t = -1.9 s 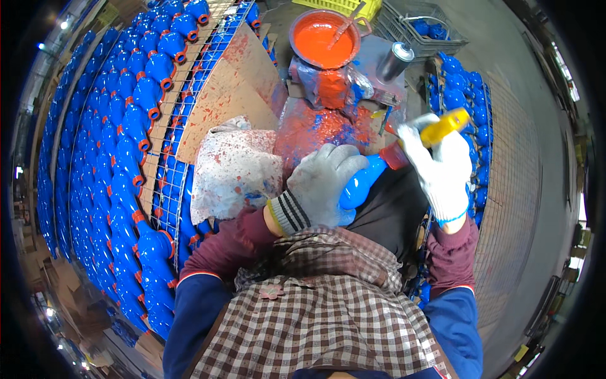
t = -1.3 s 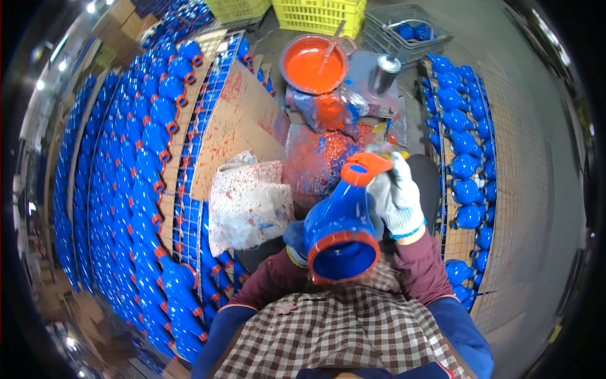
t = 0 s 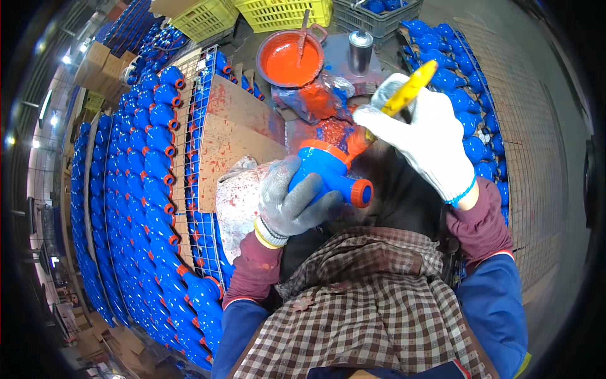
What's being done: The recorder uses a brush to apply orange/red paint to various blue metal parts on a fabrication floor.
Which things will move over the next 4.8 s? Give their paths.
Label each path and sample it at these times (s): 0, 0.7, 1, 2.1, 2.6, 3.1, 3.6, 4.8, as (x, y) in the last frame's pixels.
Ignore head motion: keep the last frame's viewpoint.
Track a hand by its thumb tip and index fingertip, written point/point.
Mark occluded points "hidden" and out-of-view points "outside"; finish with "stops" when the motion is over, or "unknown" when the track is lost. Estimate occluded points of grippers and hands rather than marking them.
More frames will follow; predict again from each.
yellow-handled paintbrush: (390, 107) (426, 138) (343, 156) (411, 135) (407, 139) (490, 132) (461, 140) (351, 74)
blue metal valve housing: (323, 173) (268, 123) (256, 110) (168, 59) (172, 66) (181, 63) (173, 64) (173, 64)
blue metal valve housing: (482, 174) (482, 174) (482, 174) (482, 174) (482, 174) (482, 174) (477, 161) (272, 140)
left hand: (329, 196)/(335, 194) (239, 122)/(258, 112) (227, 103)/(250, 92) (168, 51)/(160, 58) (178, 61)/(163, 68) (174, 70)/(177, 64) (156, 159)/(158, 148) (235, 154)/(253, 121)
right hand: (371, 121)/(380, 101) (433, 127)/(428, 131) (350, 171)/(345, 157) (415, 144)/(411, 134) (415, 147)/(409, 139) (489, 129)/(491, 127) (456, 151)/(455, 147) (357, 69)/(353, 61)

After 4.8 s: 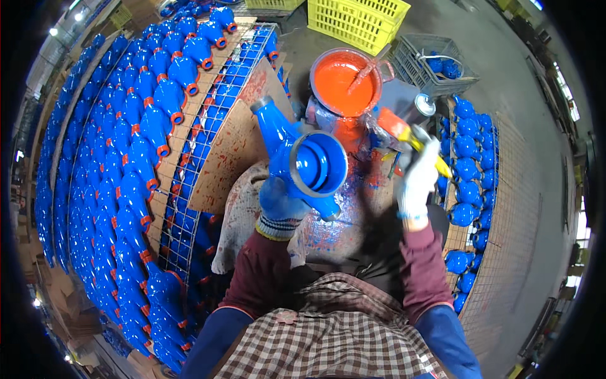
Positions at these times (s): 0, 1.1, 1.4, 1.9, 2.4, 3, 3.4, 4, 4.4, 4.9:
yellow-handled paintbrush: (414, 141) (433, 188) (451, 228) (425, 290) (444, 257) (425, 181) (447, 220) (415, 203) (464, 200) (444, 211)
blue metal valve housing: (303, 163) (364, 239) (376, 252) (355, 226) (354, 237) (366, 249) (363, 240) (394, 265) (378, 254) (377, 255)
left hand: (270, 174)/(304, 143) (364, 256)/(356, 218) (377, 265)/(381, 244) (352, 244)/(358, 210) (330, 217)/(391, 239) (365, 269)/(375, 228) (364, 268)/(365, 221) (331, 259)/(387, 243) (381, 277)/(389, 227) (372, 265)/(387, 239)
right hand: (424, 143)/(420, 128) (413, 186)/(422, 175) (433, 218)/(439, 212) (413, 297)/(430, 294) (443, 262)/(454, 249) (415, 190)/(420, 178) (426, 219)/(434, 213) (412, 219)/(411, 200) (459, 194)/(460, 186) (426, 215)/(436, 206)

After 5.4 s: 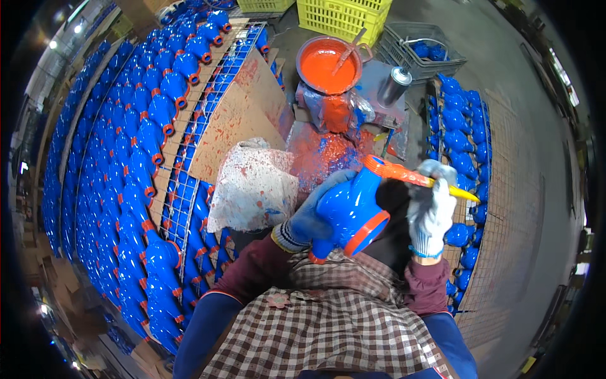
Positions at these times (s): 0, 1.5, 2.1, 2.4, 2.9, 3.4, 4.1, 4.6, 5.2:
yellow-handled paintbrush: (428, 182) (432, 148) (445, 201) (427, 204) (426, 211) (456, 218) (490, 226) (448, 193) (354, 88)
blue metal valve housing: (348, 210) (336, 186) (312, 152) (258, 172) (165, 214) hidden hidden hidden hidden
blue metal valve housing: (459, 235) (459, 235) (459, 235) (459, 235) (459, 235) (459, 235) (464, 229) (386, 183) (273, 129)
left hand: (340, 237)/(353, 176) (333, 204)/(342, 193) (282, 136)/(304, 132) (248, 175)/(252, 145) (181, 220)/(149, 206) (162, 205)/(138, 194) (335, 251)/(345, 220) (381, 232)/(380, 169) (248, 136)/(270, 118)
right hand: (436, 178)/(432, 170) (417, 155)/(418, 139) (455, 200)/(450, 195) (439, 208)/(437, 200) (435, 211)/(434, 204) (446, 217)/(450, 210) (475, 226)/(483, 222) (445, 213)/(454, 201) (355, 84)/(354, 88)

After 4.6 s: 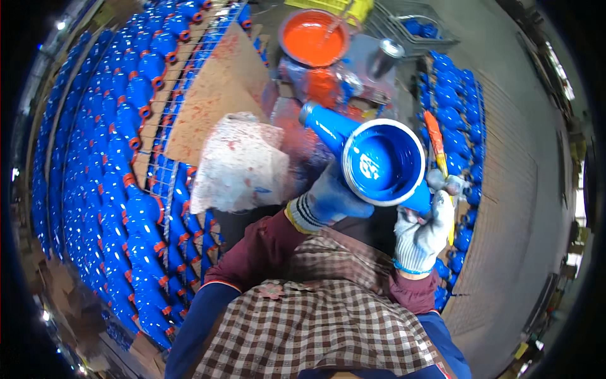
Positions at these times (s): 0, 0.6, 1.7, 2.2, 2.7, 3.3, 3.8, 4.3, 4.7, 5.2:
yellow-handled paintbrush: (443, 171) (338, 61) (396, 114) (385, 189) (397, 167) (370, 95) (409, 139) (381, 135) (423, 112) (403, 122)
blue metal valve housing: (374, 159) (249, 106) (332, 177) (301, 149) (302, 165) (327, 178) (321, 177) (357, 192) (347, 188) (349, 189)
left hand: (370, 213)/(367, 145) (221, 114)/(245, 94) (331, 191)/(332, 158) (331, 180)/(304, 128) (261, 142)/(334, 152) (329, 198)/(327, 147) (327, 194)/(324, 148) (297, 176)/(350, 163) (341, 190)/(355, 156) (344, 200)/(358, 165)
right hand: (441, 193)/(450, 180) (338, 57)/(337, 61) (369, 106)/(377, 101) (372, 188)/(384, 183) (389, 172)/(404, 159) (367, 106)/(361, 95) (390, 132)/(396, 126) (373, 148)/(371, 138) (416, 105)/(418, 97) (387, 128)/(391, 119)

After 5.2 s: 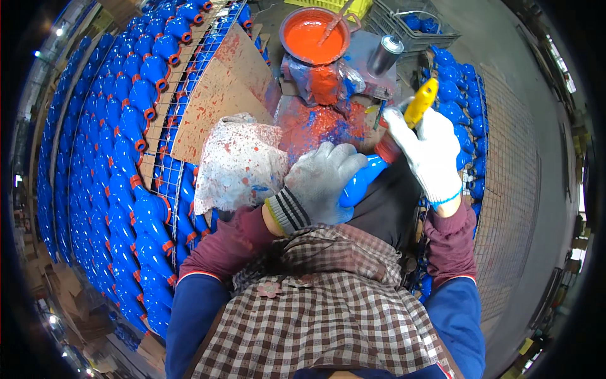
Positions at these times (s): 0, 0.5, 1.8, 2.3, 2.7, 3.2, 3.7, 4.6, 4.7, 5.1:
yellow-handled paintbrush: (407, 119) (420, 155) (417, 130) (450, 160) (429, 175) (417, 170) (439, 179) (444, 152) (457, 157) (500, 190)
blue metal valve housing: (355, 185) (337, 190) (314, 156) (304, 142) (270, 132) (147, 180) (146, 166) hidden hidden hidden
blue metal valve housing: (456, 157) (456, 157) (456, 157) (456, 157) (456, 157) (456, 157) (456, 157) (456, 157) (459, 157) (471, 188)
paint-splattered cardboard sheet: (225, 92) (225, 92) (225, 92) (225, 92) (225, 92) (225, 92) (225, 92) (238, 84) (238, 88) (245, 95)
left hand: (350, 195)/(364, 162) (320, 206)/(343, 152) (309, 182)/(319, 178) (284, 126)/(301, 117) (246, 126)/(263, 110) (163, 184)/(131, 174) (162, 165)/(138, 153) (223, 89)/(217, 78) (225, 91)/(223, 79) (227, 96)/(224, 84)
right hand: (392, 125)/(396, 116) (424, 152)/(422, 144) (395, 125)/(401, 118) (461, 152)/(455, 149) (439, 175)/(436, 169) (422, 179)/(426, 162) (438, 186)/(448, 175) (445, 166)/(443, 156) (454, 168)/(452, 161) (486, 186)/(493, 187)

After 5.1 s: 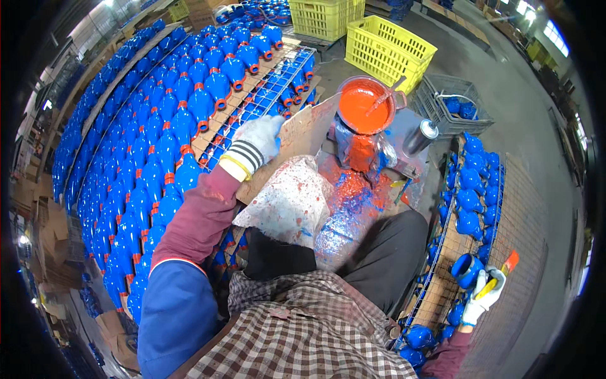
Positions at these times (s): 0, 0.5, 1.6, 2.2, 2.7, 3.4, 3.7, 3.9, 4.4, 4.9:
yellow-handled paintbrush: (496, 277) (496, 224) (385, 131) (425, 194) (431, 229) (426, 250) (427, 222) (451, 229) (432, 201) (433, 232)
blue metal valve housing: (468, 271) (441, 230) (319, 147) (339, 177) (365, 216) (359, 218) (357, 221) (363, 226) (381, 242) (375, 254)
left hand: (280, 136)/(281, 125) (357, 230)/(373, 171) (291, 158)/(333, 153) (351, 228)/(344, 179) (368, 247)/(367, 206) (330, 195)/(380, 213) (342, 200)/(386, 227) (351, 215)/(369, 208) (364, 262)/(379, 222) (336, 225)/(373, 235)
right hand: (483, 272)/(490, 273) (490, 238)/(501, 233) (385, 129)/(385, 132) (428, 189)/(431, 183) (413, 214)/(420, 215) (418, 253)/(432, 246) (438, 225)/(440, 213) (452, 223)/(456, 213) (419, 204)/(425, 197) (441, 231)/(434, 223)

